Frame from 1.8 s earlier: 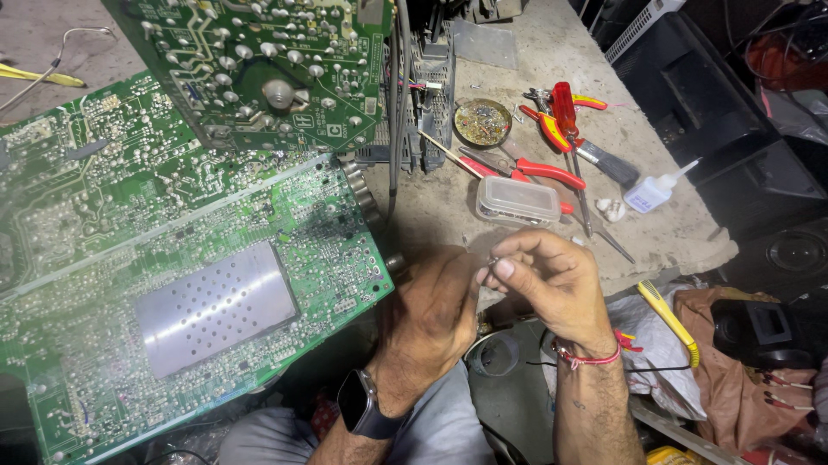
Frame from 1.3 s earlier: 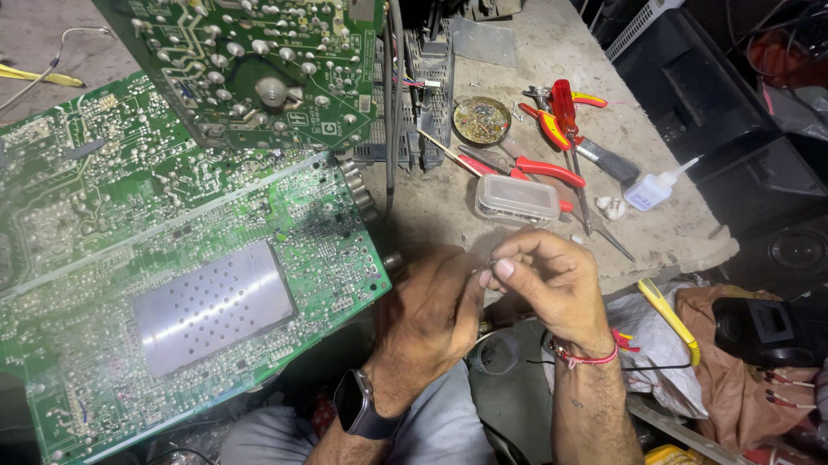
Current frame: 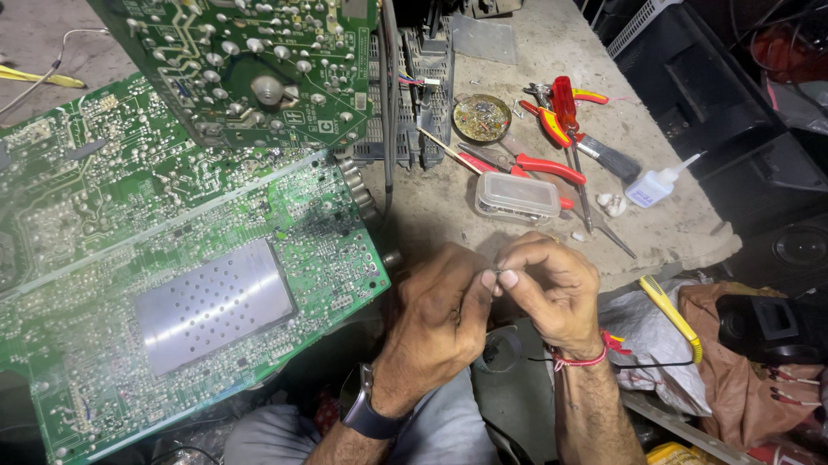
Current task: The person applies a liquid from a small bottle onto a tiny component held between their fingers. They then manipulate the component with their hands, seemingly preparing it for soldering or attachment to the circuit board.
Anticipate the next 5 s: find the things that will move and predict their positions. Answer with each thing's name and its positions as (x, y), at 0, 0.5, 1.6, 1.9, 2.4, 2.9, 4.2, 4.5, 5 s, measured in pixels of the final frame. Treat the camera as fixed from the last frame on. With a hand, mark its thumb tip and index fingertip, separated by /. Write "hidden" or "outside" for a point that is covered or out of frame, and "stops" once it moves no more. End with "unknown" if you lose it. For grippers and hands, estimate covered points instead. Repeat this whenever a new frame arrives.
left hand: (489, 276)/(486, 276) (484, 280)/(485, 278) (480, 281)/(480, 266) (482, 281)/(478, 268) (481, 279)/(478, 265) (475, 276)/(478, 263) (480, 276)/(482, 258) (480, 277)/(479, 258) (477, 281)/(482, 265)
right hand: (504, 272)/(506, 268) (503, 269)/(504, 262) (506, 266)/(504, 256) (506, 265)/(505, 255) (506, 268)/(508, 246) (503, 264)/(500, 251) (507, 266)/(505, 254) (509, 265)/(508, 256) (509, 267)/(507, 262)

